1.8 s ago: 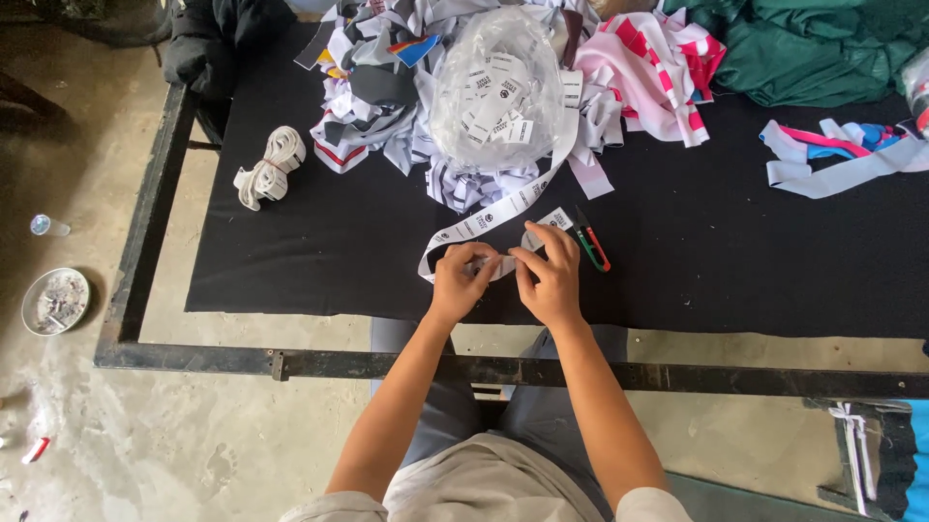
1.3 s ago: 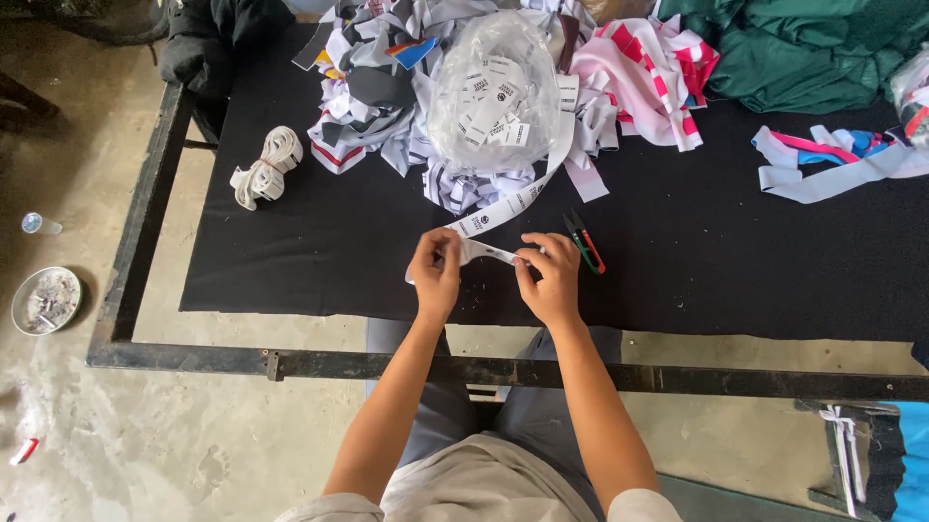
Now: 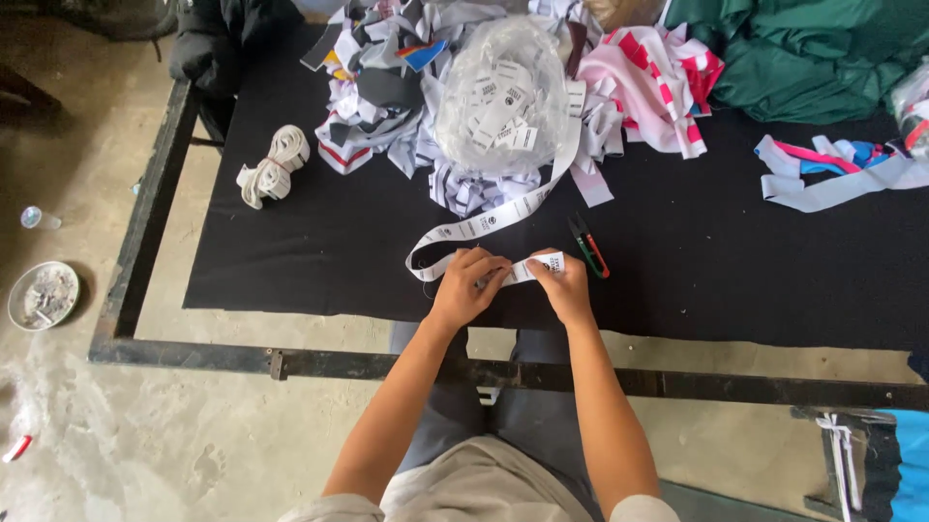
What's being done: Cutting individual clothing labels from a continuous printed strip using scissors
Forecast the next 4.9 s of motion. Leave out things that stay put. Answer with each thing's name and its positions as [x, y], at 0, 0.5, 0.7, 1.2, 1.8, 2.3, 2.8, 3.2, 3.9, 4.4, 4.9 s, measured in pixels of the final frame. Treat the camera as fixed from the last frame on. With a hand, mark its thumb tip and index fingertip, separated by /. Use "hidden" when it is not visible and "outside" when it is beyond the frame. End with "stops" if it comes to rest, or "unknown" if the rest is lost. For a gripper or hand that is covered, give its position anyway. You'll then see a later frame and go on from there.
white printed label strip: [467, 228] [470, 227] [470, 228] [473, 226] [472, 226] [472, 227] [473, 226] [470, 227] [462, 232] [437, 225] [466, 220]
left hand: [508, 269]/[510, 265] [516, 278]/[519, 264] [515, 280]/[518, 268] [516, 281]/[517, 268] [518, 284]/[512, 273] [519, 287]/[515, 275] [519, 285]/[512, 275] [513, 276]/[511, 263] [435, 235]/[442, 227] [434, 227]/[402, 210] [527, 307]/[516, 238]
right hand: [526, 264]/[529, 268] [528, 261]/[535, 269] [528, 260]/[536, 268] [527, 259]/[539, 265] [529, 259]/[540, 265] [527, 259]/[538, 265] [529, 259]/[539, 264] [543, 252]/[545, 252] [531, 270]/[533, 269] [581, 241]/[583, 240] [530, 256]/[532, 267]

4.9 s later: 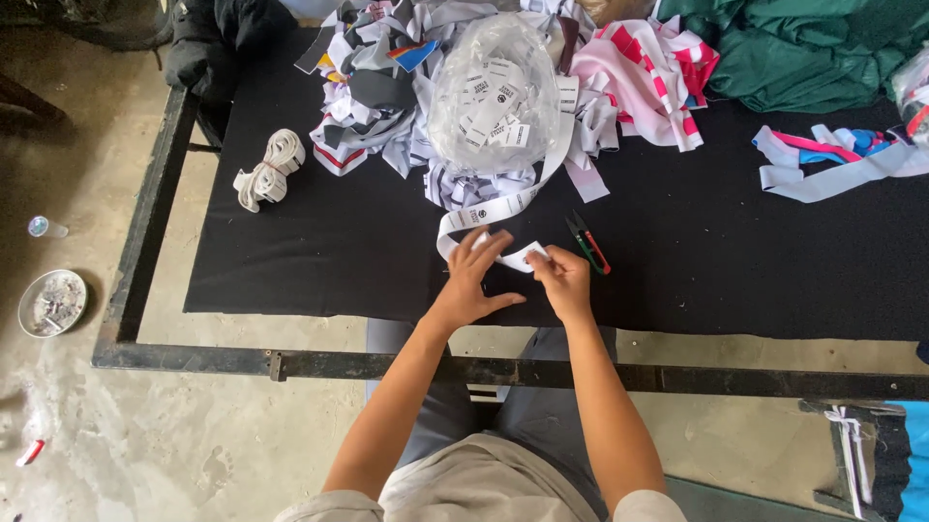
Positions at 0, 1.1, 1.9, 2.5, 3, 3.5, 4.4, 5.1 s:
green and red thread snips: [588, 245] [588, 245] [588, 245] [588, 245] [588, 245] [588, 245] [527, 252] [517, 255]
left hand: [524, 304]/[511, 236] [497, 260]/[494, 267] [484, 256]/[470, 264] [491, 261]/[486, 252] [482, 249]/[476, 226] [510, 276]/[502, 244] [485, 253]/[485, 238] [494, 271]/[490, 234]
right hand: [527, 254]/[529, 265] [565, 241]/[564, 246] [591, 237]/[572, 245] [575, 243]/[573, 232] [567, 238]/[566, 245] [555, 240]/[554, 244] [545, 246]/[540, 245] [523, 256]/[521, 245]

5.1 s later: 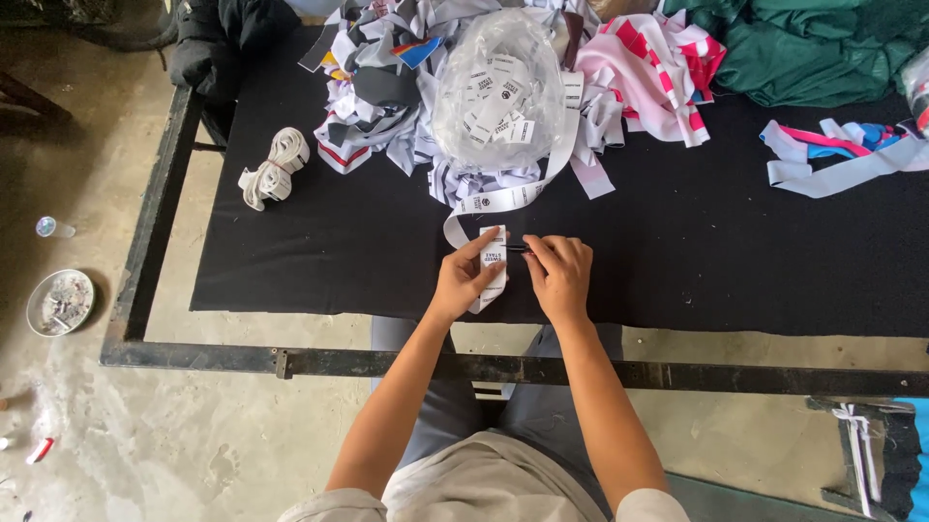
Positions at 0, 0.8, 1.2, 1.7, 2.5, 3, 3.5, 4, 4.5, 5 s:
green and red thread snips: [521, 248] [516, 249] [514, 250] [513, 251] [514, 250] [516, 252] [516, 251] [512, 253] [511, 254] [547, 239]
right hand: [526, 253]/[524, 241] [523, 253]/[518, 241] [521, 253]/[516, 242] [522, 253]/[517, 244] [522, 252]/[518, 246] [521, 251]/[515, 246] [521, 252]/[515, 248] [521, 252]/[514, 248] [520, 252]/[511, 249] [546, 240]/[557, 225]

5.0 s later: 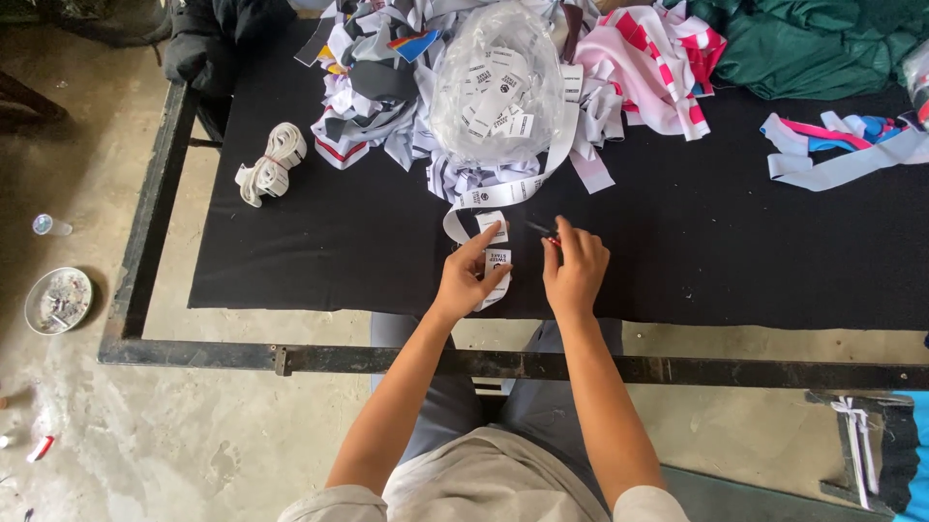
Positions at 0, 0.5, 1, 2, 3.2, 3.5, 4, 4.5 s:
green and red thread snips: [547, 235] [585, 259] stops
single white clothing label: [492, 226] [500, 233] [510, 239] [517, 257] [515, 193] [505, 111] [495, 99] [495, 99]
left hand: [505, 269]/[494, 223] [514, 273]/[513, 228] [515, 281]/[517, 238] [511, 275]/[517, 242] [507, 281]/[523, 265] [504, 281]/[520, 263] [508, 263]/[506, 232] [512, 257]/[507, 208]
right hand: [546, 236]/[557, 221] [527, 245]/[543, 219] [525, 250]/[523, 235] [526, 247]/[523, 242] [525, 179]/[525, 174] [510, 118]/[516, 105] [523, 188]/[517, 184] [524, 227]/[522, 218]

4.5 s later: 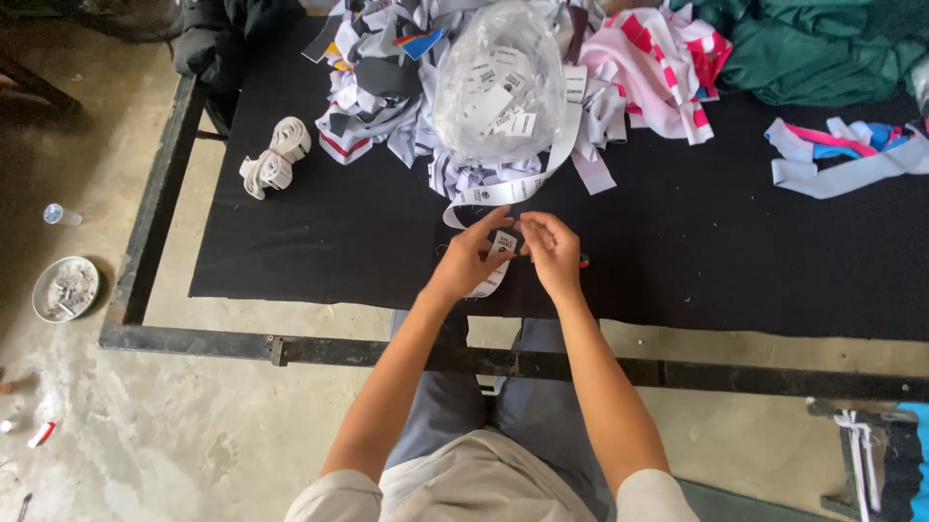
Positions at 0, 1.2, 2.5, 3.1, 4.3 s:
white printed label strip: [470, 197] [477, 190] [464, 194] [486, 244] [481, 211]
left hand: [509, 255]/[506, 206] [477, 215]/[466, 182] [506, 258]/[501, 218] [490, 235]/[478, 229] [506, 249]/[498, 242]
right hand: [523, 226]/[521, 216] [502, 67]/[525, 32] [533, 227]/[533, 224] [589, 215]/[596, 215] [520, 235]/[521, 231]

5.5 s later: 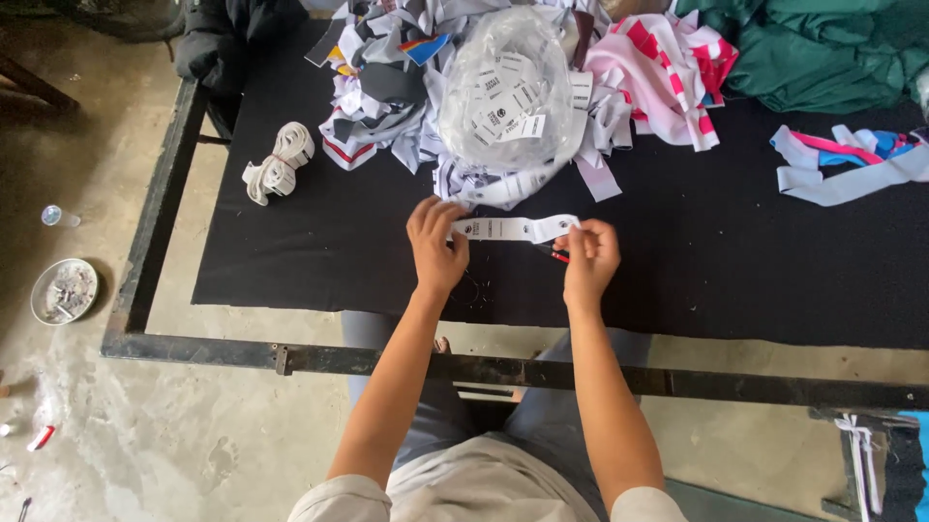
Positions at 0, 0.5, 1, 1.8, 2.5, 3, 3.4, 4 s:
white printed label strip: [479, 228] [467, 208] [467, 208] [468, 210] [473, 209] [481, 218] [496, 249] [477, 205]
green and red thread snips: [557, 254] [557, 254] [557, 254] [547, 240] [542, 241] [607, 243] [634, 247] [540, 247]
left hand: [455, 231]/[464, 211] [517, 254]/[511, 255] [518, 251]/[507, 250] [501, 238]/[496, 237] [502, 244]/[501, 242] [524, 264]/[503, 263] [490, 232]/[475, 237] [515, 260]/[512, 236]
right hand: [575, 227]/[580, 228] [535, 235]/[538, 237] [551, 229]/[556, 227] [540, 256]/[551, 246] [519, 241]/[535, 227] [591, 224]/[607, 227] [620, 228]/[633, 234] [518, 247]/[525, 239]

